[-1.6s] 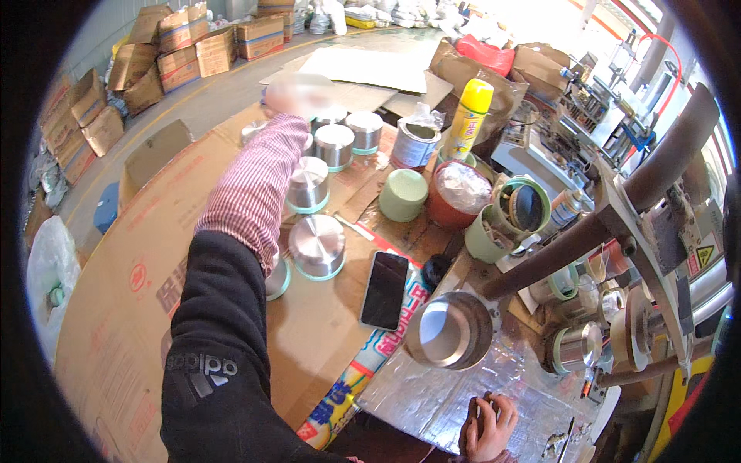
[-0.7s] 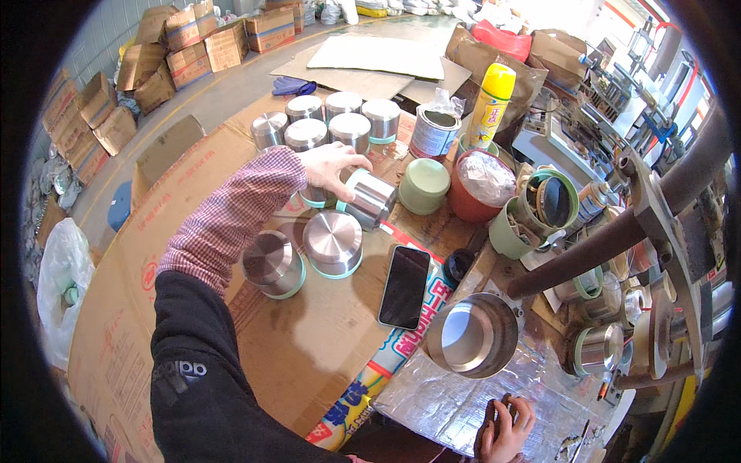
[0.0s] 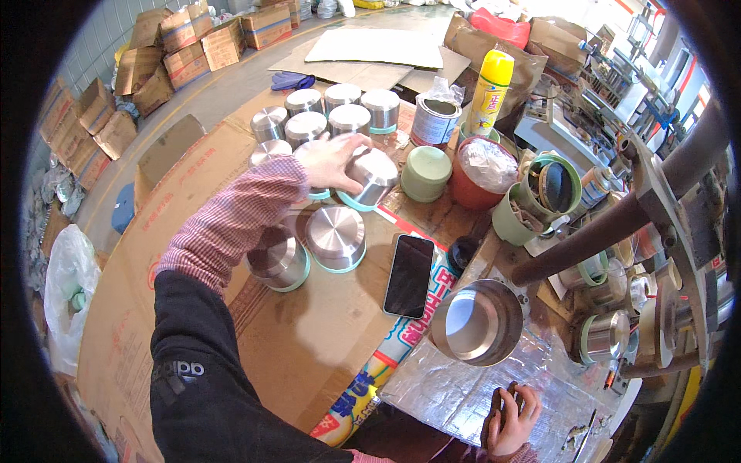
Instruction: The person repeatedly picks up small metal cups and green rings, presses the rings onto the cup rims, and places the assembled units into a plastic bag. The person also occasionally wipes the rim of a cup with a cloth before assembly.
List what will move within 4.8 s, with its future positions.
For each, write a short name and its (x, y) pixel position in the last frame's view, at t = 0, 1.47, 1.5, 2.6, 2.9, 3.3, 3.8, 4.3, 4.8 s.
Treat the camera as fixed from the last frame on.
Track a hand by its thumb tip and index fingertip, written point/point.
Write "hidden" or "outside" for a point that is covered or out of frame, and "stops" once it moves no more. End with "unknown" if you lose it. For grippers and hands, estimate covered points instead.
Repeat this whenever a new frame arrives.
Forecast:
steel cup with green ring: (368, 178) (359, 192) (359, 192) (359, 192) (359, 192) (376, 207) (357, 274) stops
steel cup with green ring: (350, 123) (350, 123) (350, 123) (336, 159) (315, 201) (312, 205) (307, 212) (303, 228) (309, 279)
steel cup with green ring: (380, 111) (380, 111) (380, 111) (380, 111) (380, 111) (380, 111) (380, 111) (325, 167) (251, 259)
left hand: (357, 187)/(366, 153) (326, 118)/(316, 102) (343, 110)/(330, 93) (356, 137)/(347, 112) (341, 183)/(347, 158) (388, 208)/(388, 185) (326, 190)/(323, 181) (295, 224)/(299, 192) (253, 238)/(254, 201)
right hand: (496, 416)/(504, 394) (497, 414)/(503, 393) (497, 413)/(503, 393) (497, 412)/(503, 395) (495, 414)/(501, 391) (495, 405)/(501, 383) (497, 399)/(504, 380) stops

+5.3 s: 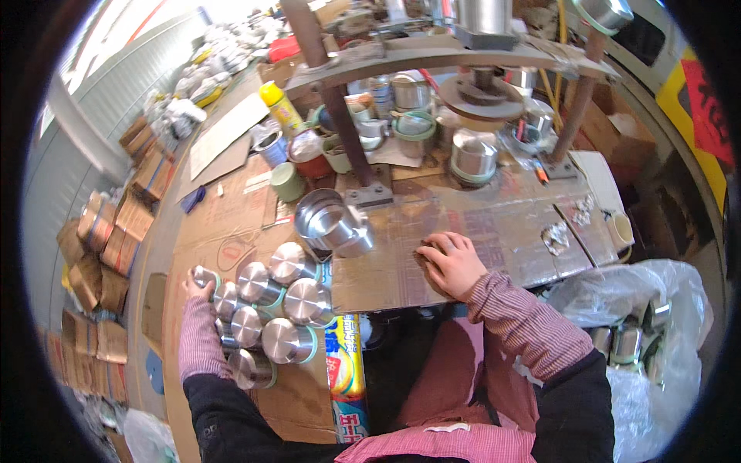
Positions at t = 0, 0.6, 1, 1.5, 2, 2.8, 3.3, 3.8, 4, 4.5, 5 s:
steel cup with green ring: (474, 157) (474, 157) (474, 157) (469, 151) (530, 201) (521, 291) (606, 332) (628, 347) hidden hidden hidden
steel cup with green ring: (205, 280) (208, 284) (355, 294) (407, 270) (463, 154) (478, 160) stops
steel cup with green ring: (288, 341) (288, 341) (288, 341) (288, 341) (288, 341) (288, 341) (288, 341) (297, 353) (328, 337) (419, 270) (416, 262)
left hand: (211, 285)/(190, 267) (211, 285)/(189, 268) (345, 323)/(338, 274) (411, 296)/(365, 239) (472, 165)/(418, 132) (496, 309)/(504, 280) (336, 333)/(332, 292) (306, 364)/(287, 323) (338, 358)/(329, 316) (431, 285)/(415, 236) (438, 288)/(372, 237)
right hand: (430, 266)/(423, 251) (424, 264)/(418, 250) (430, 256)/(434, 252) (453, 160)/(494, 128) (543, 207)/(539, 196) (513, 334)/(550, 257) (578, 367)/(626, 321) (623, 348)/(640, 325) (600, 330)/(608, 316) (523, 310)/(525, 313) (504, 215)/(504, 200)

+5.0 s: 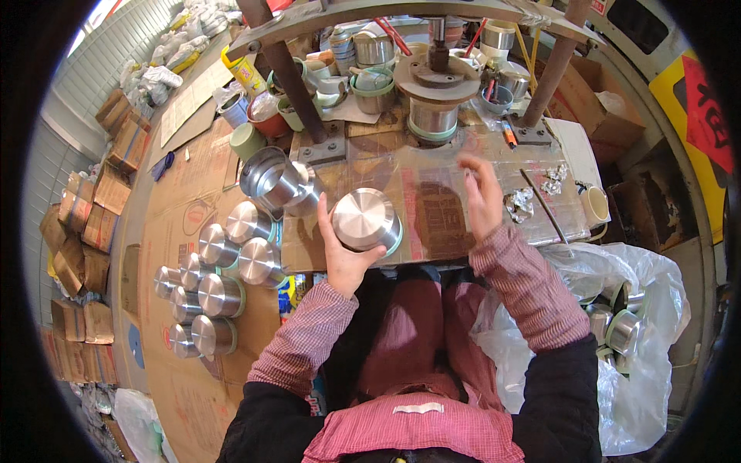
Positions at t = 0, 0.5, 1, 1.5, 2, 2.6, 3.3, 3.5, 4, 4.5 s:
steel cup with green ring: (433, 119) (448, 110) (525, 239) (592, 328) hidden hidden hidden hidden hidden hidden
steel cup with green ring: (366, 221) (376, 130) (434, 110) (434, 115) (434, 115) (434, 115) (434, 115) (434, 115) (472, 166) (519, 294)
steel cup with green ring: (261, 263) (261, 263) (261, 263) (261, 263) (261, 263) (263, 280) (352, 230) (355, 215) (401, 109) (433, 115)
large clear plastic bag: (608, 341) (608, 341) (608, 341) (601, 347) (591, 368) stops
left hand: (389, 249)/(321, 195) (394, 140)/(327, 123) (438, 138)/(395, 98) (500, 335)/(502, 323) (441, 338)/(447, 311) (273, 292)/(249, 258) (363, 259)/(321, 201) (369, 243)/(313, 186) (418, 121)/(353, 92) (434, 195)/(408, 147)
right hand: (463, 176)/(464, 161) (433, 116)/(481, 102) (514, 267)/(557, 229) (572, 340)/(605, 323) (565, 333)/(570, 349) (518, 323)/(532, 338) (463, 220)/(478, 212) (433, 141)/(474, 109) (468, 177)/(502, 149) (505, 325)/(544, 279)

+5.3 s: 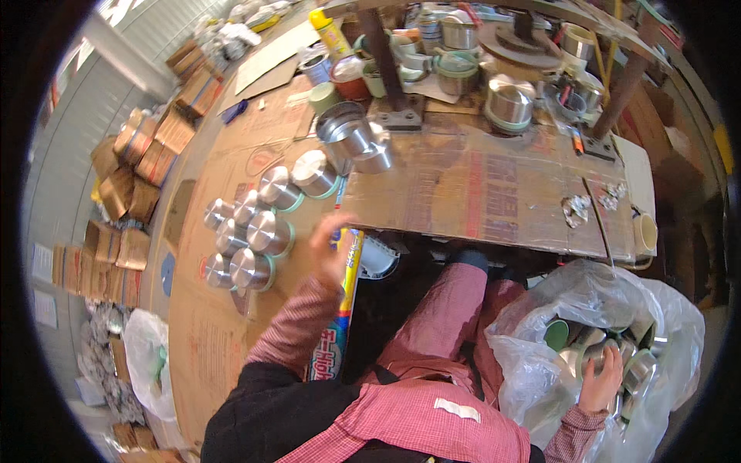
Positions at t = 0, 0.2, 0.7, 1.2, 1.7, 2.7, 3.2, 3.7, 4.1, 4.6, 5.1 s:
steel cup with green ring: (508, 104) (508, 104) (508, 104) (508, 104) (517, 100) (578, 321) (601, 367) hidden hidden hidden hidden
steel cup with green ring: (315, 174) (316, 174) (308, 192) (412, 201) (441, 123) (509, 104) stops
steel cup with green ring: (280, 189) (280, 189) (280, 189) (280, 189) (280, 189) (280, 189) (280, 189) (280, 189) (284, 193) (408, 210) (445, 131)
left hand: (348, 235)/(352, 220) (312, 185)/(296, 158) (320, 213)/(302, 168) (416, 235)/(400, 166) (452, 147)/(394, 99) (522, 314)/(532, 301) (486, 326)/(496, 322) (319, 208)/(312, 195) (290, 205)/(273, 167) (401, 240)/(409, 178) (453, 155)/(401, 100)
right hand: (592, 366)/(608, 348) (593, 360)/(608, 343) (594, 347)/(600, 342) (522, 235)/(540, 196) (497, 102)/(548, 91) (582, 343)/(600, 321) (602, 396)/(622, 387) (598, 344)/(597, 356) (569, 328)/(575, 340) (535, 177)/(548, 165) (511, 112)/(552, 101)

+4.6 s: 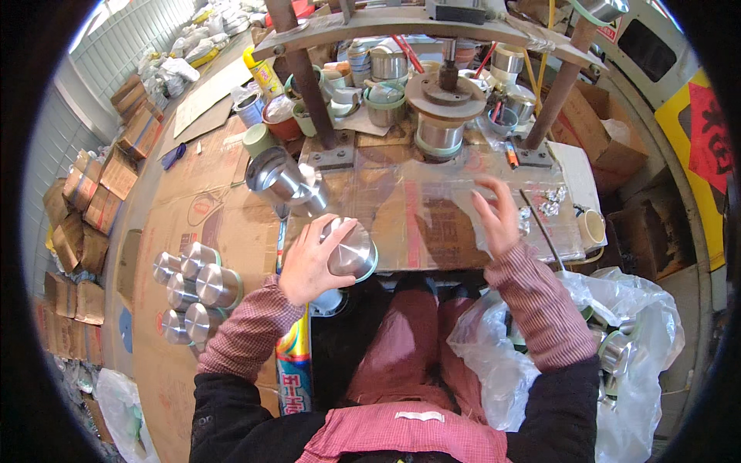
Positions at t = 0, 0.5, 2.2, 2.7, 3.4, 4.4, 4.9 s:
steel cup with green ring: (440, 134) (440, 134) (490, 286) (570, 349) (588, 353) hidden hidden
steel cup with green ring: (348, 250) (377, 167) (435, 128) stops
steel cup with green ring: (218, 286) (218, 286) (218, 286) (218, 286) (218, 286) (221, 288) (305, 262)
large clear plastic bag: (585, 359) (585, 359) (585, 359) (587, 364) (579, 379) (583, 362) (583, 362)
left hand: (346, 279)/(346, 218) (388, 188)/(332, 139) (445, 142)/(400, 111) (491, 345)/(492, 329) (507, 379)/(517, 369) (238, 288)/(217, 259) (305, 284)/(303, 238)
right hand: (471, 199)/(483, 185) (443, 137)/(484, 119) (477, 319)/(519, 261) (542, 368)/(594, 340) (587, 382)/(584, 374) (443, 342)/(441, 339) (438, 321)/(439, 315)

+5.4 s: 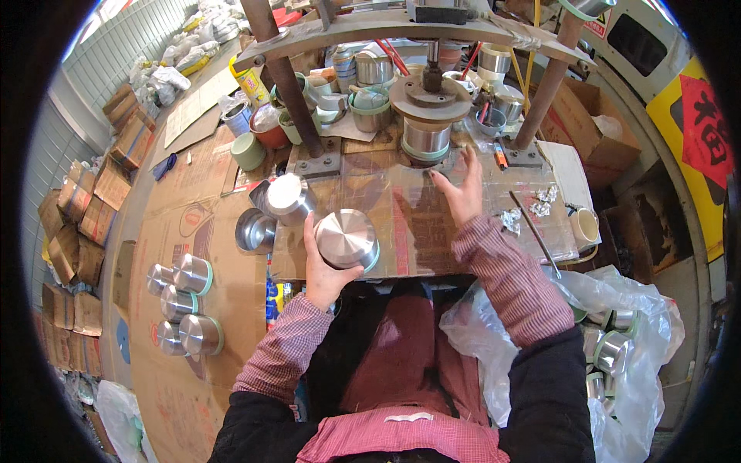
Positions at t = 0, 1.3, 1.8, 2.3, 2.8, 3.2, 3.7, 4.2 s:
steel cup with green ring: (426, 137) (571, 330) (564, 376) hidden hidden hidden hidden hidden
steel cup with green ring: (346, 240) (426, 134) (426, 134) (426, 134) (426, 134) (426, 134) (435, 129) (523, 262)
steel cup with green ring: (192, 273) (192, 273) (192, 273) (192, 273) (212, 261) (356, 244) (364, 165) (427, 131)
large clear plastic bag: (585, 365) (585, 365) (561, 375) (572, 361) stops
left hand: (362, 268)/(310, 213) (496, 384)/(513, 357) (473, 405)/(493, 390) (223, 274)/(200, 252) (227, 278)/(193, 240) (364, 271)/(356, 214) (385, 189)/(320, 145) (434, 152)/(387, 112)
right hand: (432, 175)/(467, 146) (563, 349)/(603, 320) (584, 394)/(599, 379) (563, 339)/(570, 324) (527, 333)/(527, 316) (454, 222)/(461, 195) (423, 132)/(468, 112) (521, 282)/(554, 240)

